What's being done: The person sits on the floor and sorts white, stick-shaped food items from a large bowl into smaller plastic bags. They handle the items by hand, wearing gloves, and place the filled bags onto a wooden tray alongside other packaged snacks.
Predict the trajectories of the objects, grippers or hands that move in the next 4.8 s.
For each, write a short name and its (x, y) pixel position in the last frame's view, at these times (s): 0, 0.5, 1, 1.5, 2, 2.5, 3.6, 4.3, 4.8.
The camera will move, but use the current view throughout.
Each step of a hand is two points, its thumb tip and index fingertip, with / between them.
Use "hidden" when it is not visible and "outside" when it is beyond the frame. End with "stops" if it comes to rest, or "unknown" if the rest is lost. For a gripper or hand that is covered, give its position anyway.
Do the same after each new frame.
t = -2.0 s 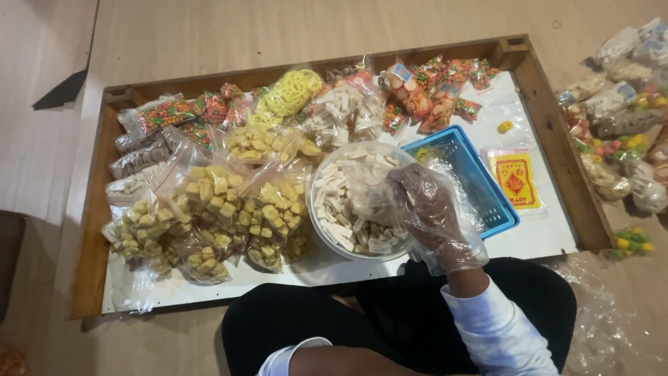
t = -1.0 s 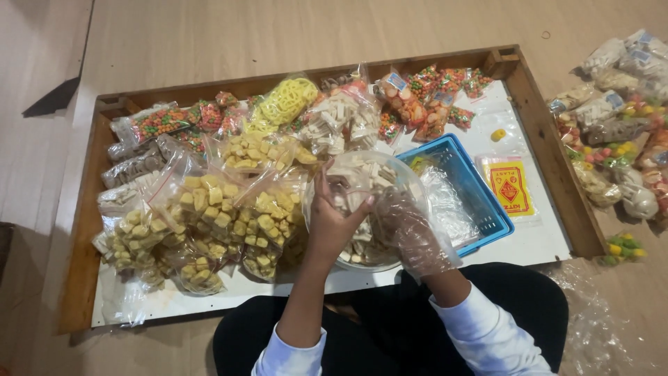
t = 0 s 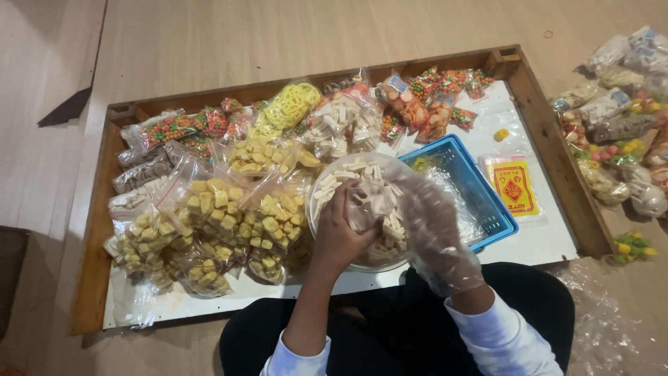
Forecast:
clear zip bag of white sticks: (363, 209) (361, 206) (360, 207) (367, 208) (353, 212) (341, 213) (371, 219) (362, 214) (368, 220)
left hand: (383, 227)/(355, 182) (374, 223)/(352, 183) (373, 225)/(352, 184) (382, 225)/(360, 185) (373, 226)/(349, 187) (363, 222)/(348, 189) (395, 236)/(370, 193) (386, 234)/(351, 188) (382, 247)/(352, 186)
right hand: (395, 188)/(383, 172) (381, 232)/(375, 222) (389, 222)/(385, 225) (417, 194)/(394, 164) (407, 211)/(398, 191) (386, 209)/(387, 191) (373, 210)/(372, 193) (373, 234)/(380, 207) (377, 214)/(386, 194)

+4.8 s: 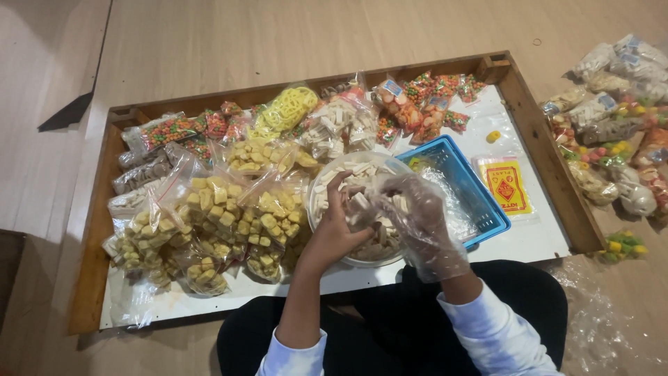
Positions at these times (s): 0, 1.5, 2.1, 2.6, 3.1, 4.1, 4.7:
clear zip bag of white sticks: (364, 211) (369, 232) (379, 214) (376, 214) (371, 212) (385, 212) (381, 211)
left hand: (378, 236)/(349, 178) (357, 209)/(363, 205) (348, 204)/(354, 202) (350, 202)/(354, 202) (359, 209)/(355, 200) (375, 211)/(362, 182) (363, 204)/(360, 187)
right hand: (373, 205)/(382, 186) (378, 220)/(377, 206) (393, 195)/(390, 196) (403, 196)/(398, 198) (393, 200)/(385, 201) (402, 187)/(400, 186) (392, 206)/(401, 191)

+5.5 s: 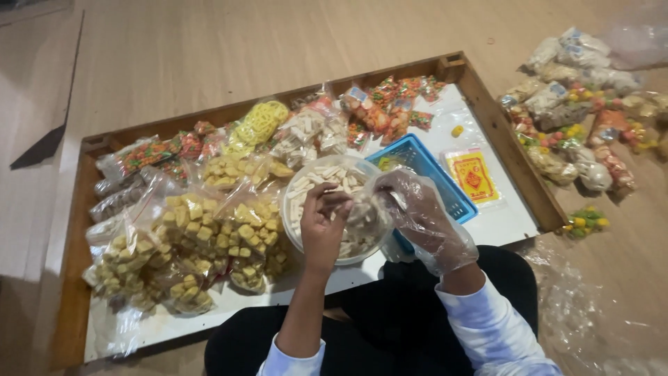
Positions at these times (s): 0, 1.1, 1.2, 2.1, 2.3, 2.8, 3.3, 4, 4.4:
clear zip bag of white sticks: (364, 214) (357, 247) (358, 252) (348, 239) (344, 241) (296, 139) (293, 137) (300, 136) (300, 136)
left hand: (350, 202)/(335, 185) (352, 240)/(356, 233) (356, 241)/(356, 234) (333, 223)/(336, 223) (329, 229)/(313, 212) (245, 221)/(209, 210) (228, 212)/(201, 209) (385, 245)/(386, 240) (445, 216)/(446, 207)
right hand: (374, 194)/(367, 182) (358, 237)/(357, 231) (360, 238)/(360, 234) (356, 228)/(354, 220) (354, 226)/(353, 223) (327, 121)/(329, 126) (308, 132)/(312, 126) (515, 161)/(517, 153) (492, 162)/(492, 154)

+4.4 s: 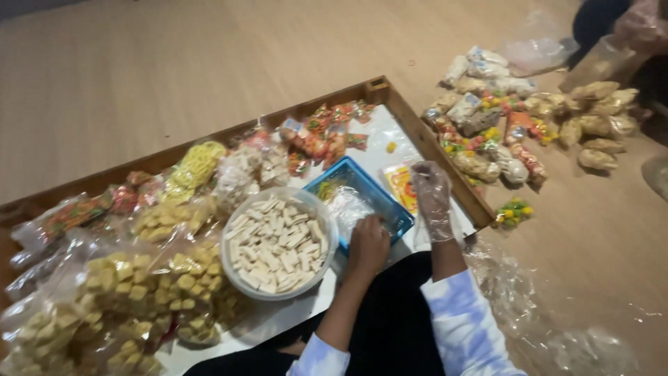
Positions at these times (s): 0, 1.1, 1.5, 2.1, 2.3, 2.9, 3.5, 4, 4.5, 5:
clear zip bag: hidden hidden hidden (347, 202) (364, 185) (372, 195) (411, 182) (414, 184) (330, 240) (263, 283)
stack of empty clear plastic bags: (349, 211) (349, 211) (368, 222) (347, 205) (362, 190) (365, 202) (370, 203) (354, 215) (343, 229) (343, 229)
left hand: (384, 231)/(384, 222) (363, 183)/(350, 172) (351, 168)/(355, 173) (365, 183)/(359, 182) (380, 196)/(377, 197) (384, 208)/(372, 185) (384, 212)/(384, 209) (377, 237)/(374, 218) (339, 244)/(324, 236) (253, 265)/(251, 269)
right hand: (416, 175)/(415, 167) (421, 164)/(419, 160) (416, 169)/(415, 164) (412, 173)/(409, 169) (399, 180)/(390, 177) (395, 184)/(390, 187) (426, 172)/(422, 176) (449, 169)/(433, 167) (327, 252)/(319, 236) (265, 268)/(253, 261)

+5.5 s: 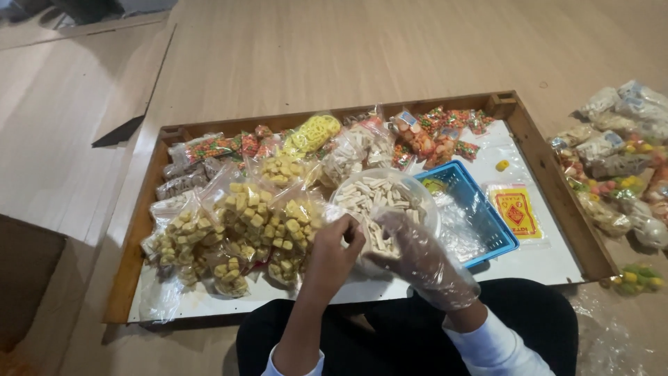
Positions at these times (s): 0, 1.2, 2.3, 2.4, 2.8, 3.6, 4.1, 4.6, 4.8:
clear zip bag: (339, 225) (375, 232) (383, 225) (387, 233) (353, 229) (357, 226) (378, 219) (368, 223) (362, 229)
left hand: (365, 232)/(360, 241) (405, 257)/(398, 264) (387, 252)/(346, 195) (406, 268)/(377, 203) (370, 247)/(348, 207) (367, 245)/(348, 207) (387, 238)/(367, 200) (383, 245)/(362, 200) (387, 251)/(364, 205)
right hand: (367, 245)/(378, 215) (407, 230)/(390, 232) (420, 211)/(410, 200) (401, 224)/(391, 221) (388, 222)/(385, 216) (384, 222)/(389, 217) (394, 210)/(388, 193) (386, 235)/(392, 221) (387, 250)/(389, 232)

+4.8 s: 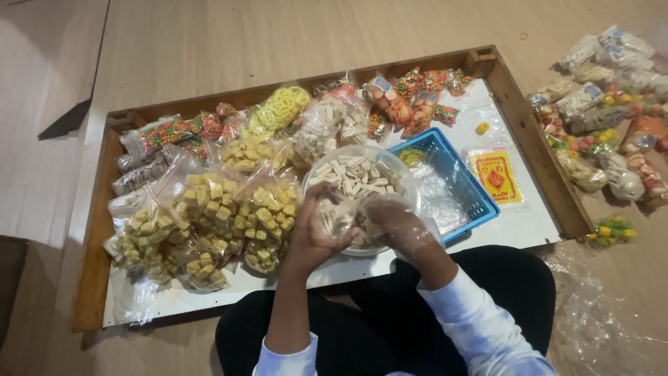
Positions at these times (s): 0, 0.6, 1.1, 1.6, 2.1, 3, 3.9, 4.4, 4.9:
clear zip bag: (334, 216) (310, 210) (360, 205) (329, 219) (326, 215) (324, 212) (359, 202) (349, 203) (331, 207)
left hand: (363, 237)/(335, 190) (336, 211)/(300, 179) (377, 208)/(355, 179) (351, 223)/(328, 184) (338, 208)/(309, 179) (339, 206)/(314, 179) (381, 220)/(356, 185) (373, 210)/(342, 180) (346, 201)/(318, 174)
right hand: (366, 230)/(367, 211) (360, 213)/(356, 200) (375, 180)/(380, 172) (353, 211)/(357, 191) (355, 253)/(354, 220) (357, 227)/(360, 225) (363, 190)/(370, 175) (378, 182)/(372, 171) (362, 234)/(354, 218)

